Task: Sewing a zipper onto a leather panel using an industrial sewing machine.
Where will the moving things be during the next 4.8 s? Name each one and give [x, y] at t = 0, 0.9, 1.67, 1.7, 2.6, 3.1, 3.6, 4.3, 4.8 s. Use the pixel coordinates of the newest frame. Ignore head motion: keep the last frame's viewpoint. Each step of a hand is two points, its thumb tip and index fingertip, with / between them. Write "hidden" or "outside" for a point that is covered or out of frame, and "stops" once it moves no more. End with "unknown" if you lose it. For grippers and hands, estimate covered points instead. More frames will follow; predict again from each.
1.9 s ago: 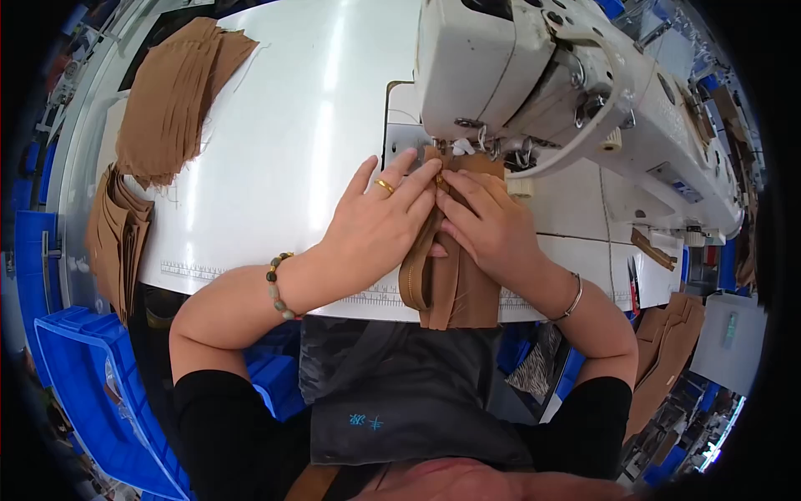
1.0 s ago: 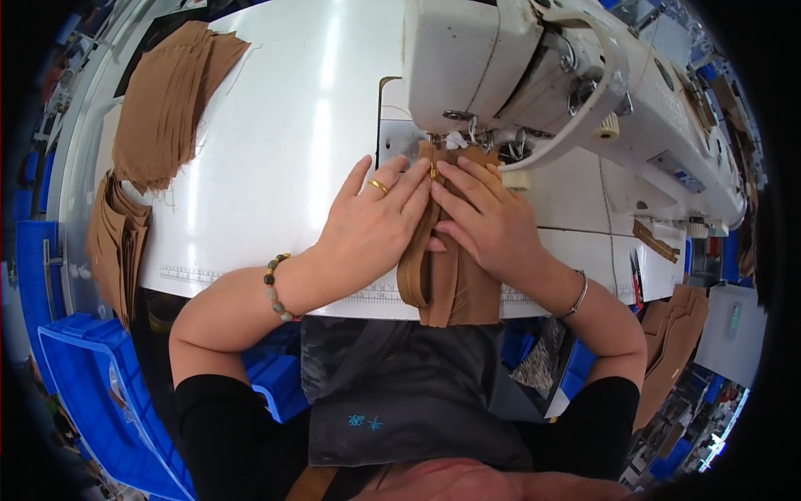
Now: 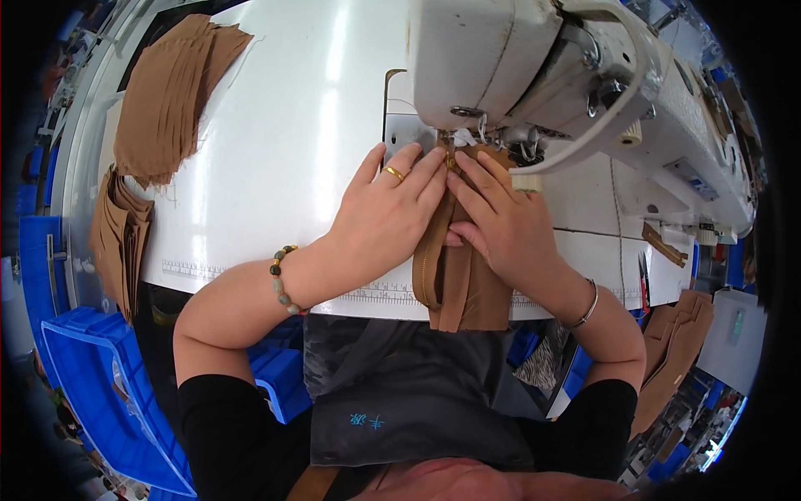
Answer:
brown zipper with gold teeth: [436, 228] [443, 226] [444, 228] [443, 227] [442, 232] [442, 230] [441, 229] [448, 223] [451, 220]
brown fabric lining piece: [474, 257] [481, 227] [481, 225] [481, 225] [481, 233] [477, 250] [475, 255] [472, 225] [475, 221]
brown leather panel with slot: [109, 237] [109, 237] [109, 237] [109, 237] [109, 237] [109, 237] [109, 237] [101, 240] [73, 254]
left hand: [427, 208]/[434, 169] [411, 266]/[445, 233] [418, 293]/[442, 263] [418, 293]/[442, 264] [414, 304]/[438, 274] [410, 310]/[443, 277] [415, 317]/[443, 283] [118, 236]/[108, 231] [38, 250]/[43, 252]
right hand: [459, 229]/[453, 177] [444, 322]/[441, 305] [448, 319]/[436, 313] [449, 319]/[436, 313] [438, 345]/[439, 341] [442, 228]/[446, 178] [437, 247]/[435, 172] [447, 253]/[449, 168] [445, 249]/[448, 169]

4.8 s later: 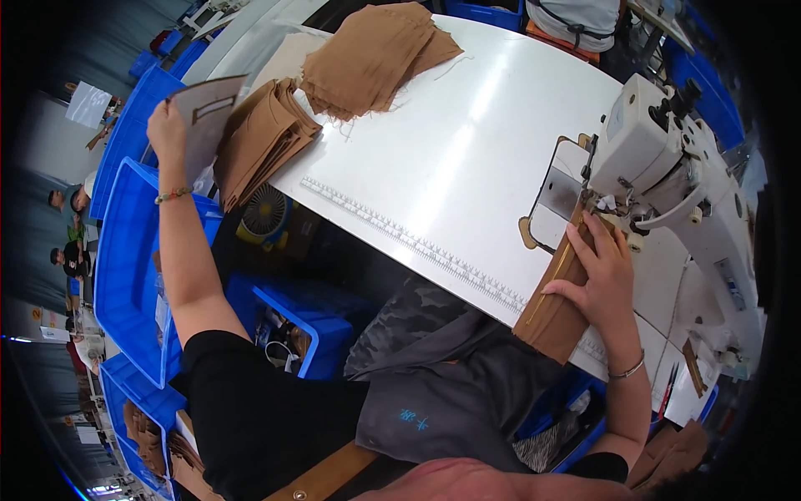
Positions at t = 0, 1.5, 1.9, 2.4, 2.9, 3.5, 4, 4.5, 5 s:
brown zipper with gold teeth: [559, 267] [532, 305] [532, 283] [533, 281] [540, 283] [541, 283] [551, 269] stops
brown fabric lining piece: [576, 276] [563, 349] [560, 342] [561, 339] [563, 343] [563, 345] [569, 347] [570, 349] hidden
brown leather panel with slot: [203, 123] [521, 292] [512, 294] [506, 292] [513, 292] [514, 289] [528, 253] stops
left hand: [173, 95]/[173, 101] [577, 255]/[585, 217] [561, 259]/[583, 229] [540, 236]/[566, 219] [549, 235]/[572, 215] [546, 238]/[572, 216] [565, 194]/[576, 177] [548, 235]/[569, 209] [552, 234]/[572, 208]
right hand: [544, 288]/[573, 227] [551, 274]/[566, 227] [545, 276]/[567, 233] [546, 276]/[567, 228] [554, 277]/[564, 239] [549, 272]/[565, 240] [551, 275]/[567, 238] stops

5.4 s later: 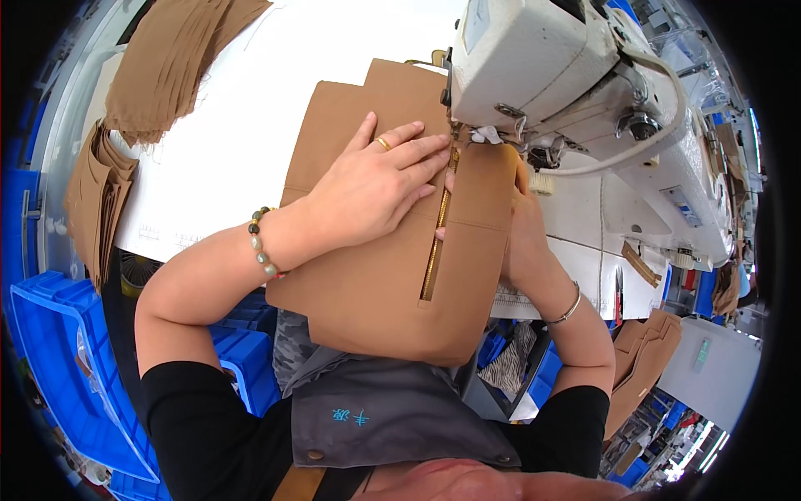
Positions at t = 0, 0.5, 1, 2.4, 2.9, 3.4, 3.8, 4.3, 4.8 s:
brown fabric lining piece: hidden hidden hidden [491, 295] [496, 293] [511, 257] stops
left hand: [422, 186]/[443, 155] [417, 183]/[441, 156] [421, 183]/[441, 154] [424, 189]/[440, 158] [427, 188]/[441, 156] [435, 201]/[440, 152] stops
right hand: [442, 234]/[448, 182] [443, 232]/[450, 183] [450, 232]/[451, 178] [443, 220]/[454, 178] [468, 223]/[481, 187] unknown

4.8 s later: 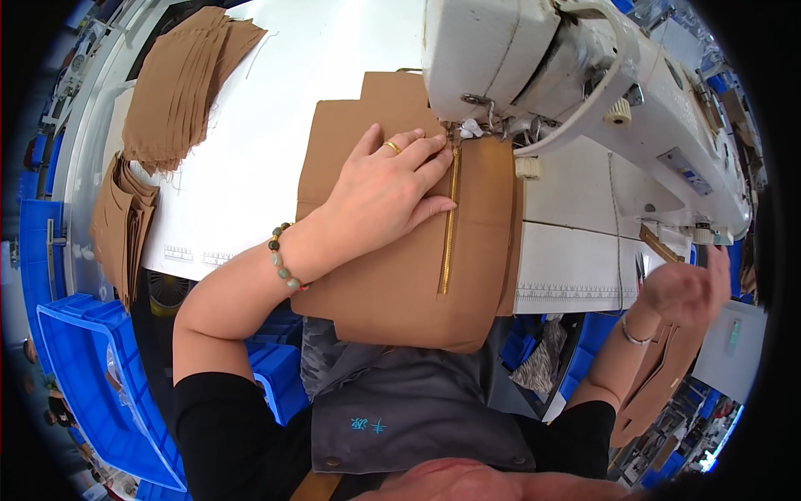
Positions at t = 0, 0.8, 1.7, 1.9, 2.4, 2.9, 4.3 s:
brown zipper with gold teeth: [451, 220] [449, 220] [448, 220] [448, 217] [449, 208] [449, 204] [452, 190]
brown fabric lining piece: [516, 248] [516, 248] [512, 279] [511, 280] [513, 276] [513, 271] [516, 214]
brown leather panel with slot: [408, 220] [408, 220] [408, 219] [408, 217] [408, 208] [406, 204] [410, 199]
left hand: [444, 205]/[447, 152] [444, 207]/[446, 154] [438, 215]/[448, 173] [439, 220]/[446, 160] [440, 220]/[446, 156] [441, 215]/[444, 154] [409, 297]/[429, 270]
right hand: [701, 283]/[714, 260] [552, 131]/[545, 124] [457, 202]/[456, 164] [455, 209]/[458, 161] [453, 202]/[457, 153] [455, 197]/[458, 152] [509, 279]/[517, 275]

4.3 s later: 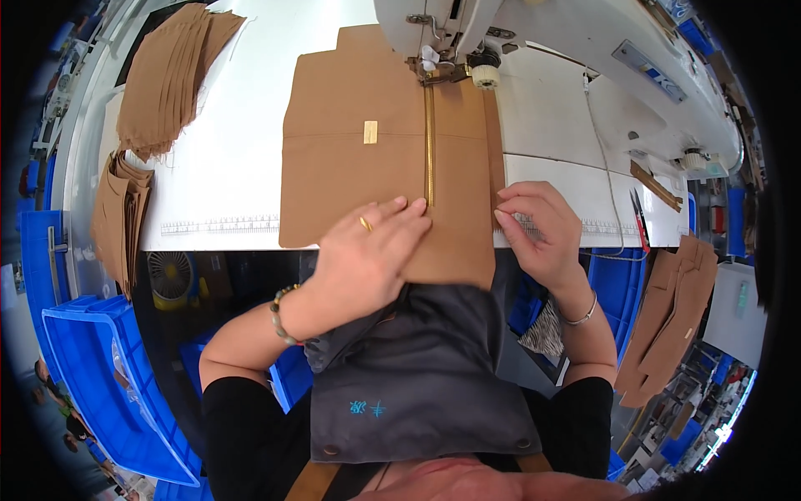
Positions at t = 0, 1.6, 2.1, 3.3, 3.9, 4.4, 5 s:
brown fabric lining piece: [496, 148] [472, 174] [472, 173] [496, 156] [495, 155] [496, 147] [494, 145]
brown leather panel with slot: [389, 144] [374, 127] [375, 127] [390, 146] stops
left hand: [399, 241]/[416, 211] [353, 172]/[379, 184] [353, 175]/[377, 185] [400, 256]/[426, 216] [397, 254]/[427, 219] [434, 306]/[424, 223] [420, 221]/[421, 145]
right hand: [498, 214]/[505, 207] [447, 237]/[440, 220] [453, 237]/[434, 211] [441, 268]/[441, 233] [439, 269]/[435, 238] [477, 236]/[481, 217] [441, 248]/[437, 217]

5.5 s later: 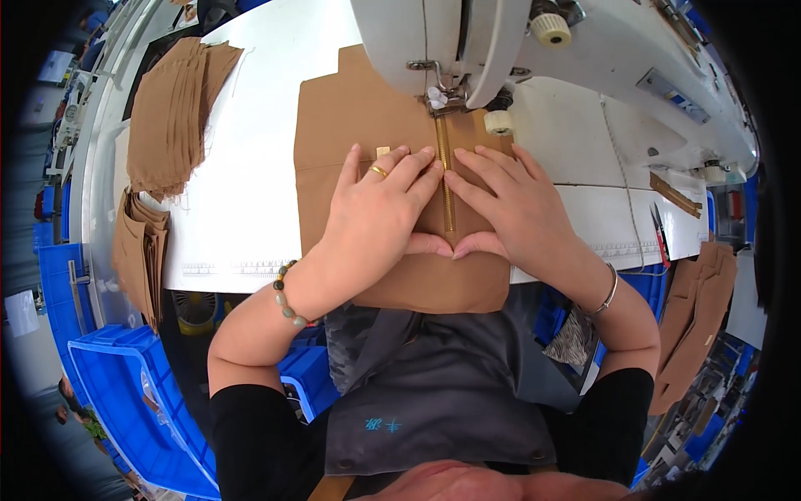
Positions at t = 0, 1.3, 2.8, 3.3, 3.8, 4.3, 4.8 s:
brown zipper with gold teeth: [444, 159] [440, 128] stops
brown fabric lining piece: [508, 143] hidden [485, 161] hidden hidden hidden hidden
brown leather panel with slot: [402, 163] [400, 128] [380, 105] stops
left hand: [439, 247]/[434, 165] [435, 225]/[434, 168] [413, 171]/[426, 146] [418, 184]/[435, 155] [420, 192]/[434, 159] [433, 213]/[437, 160] [438, 201]/[436, 153]
right hand: [462, 250]/[454, 177] [458, 219]/[449, 170] [453, 204]/[451, 185] [462, 203]/[448, 188] [463, 205]/[451, 193] [459, 265]/[465, 253] [457, 193]/[449, 152]

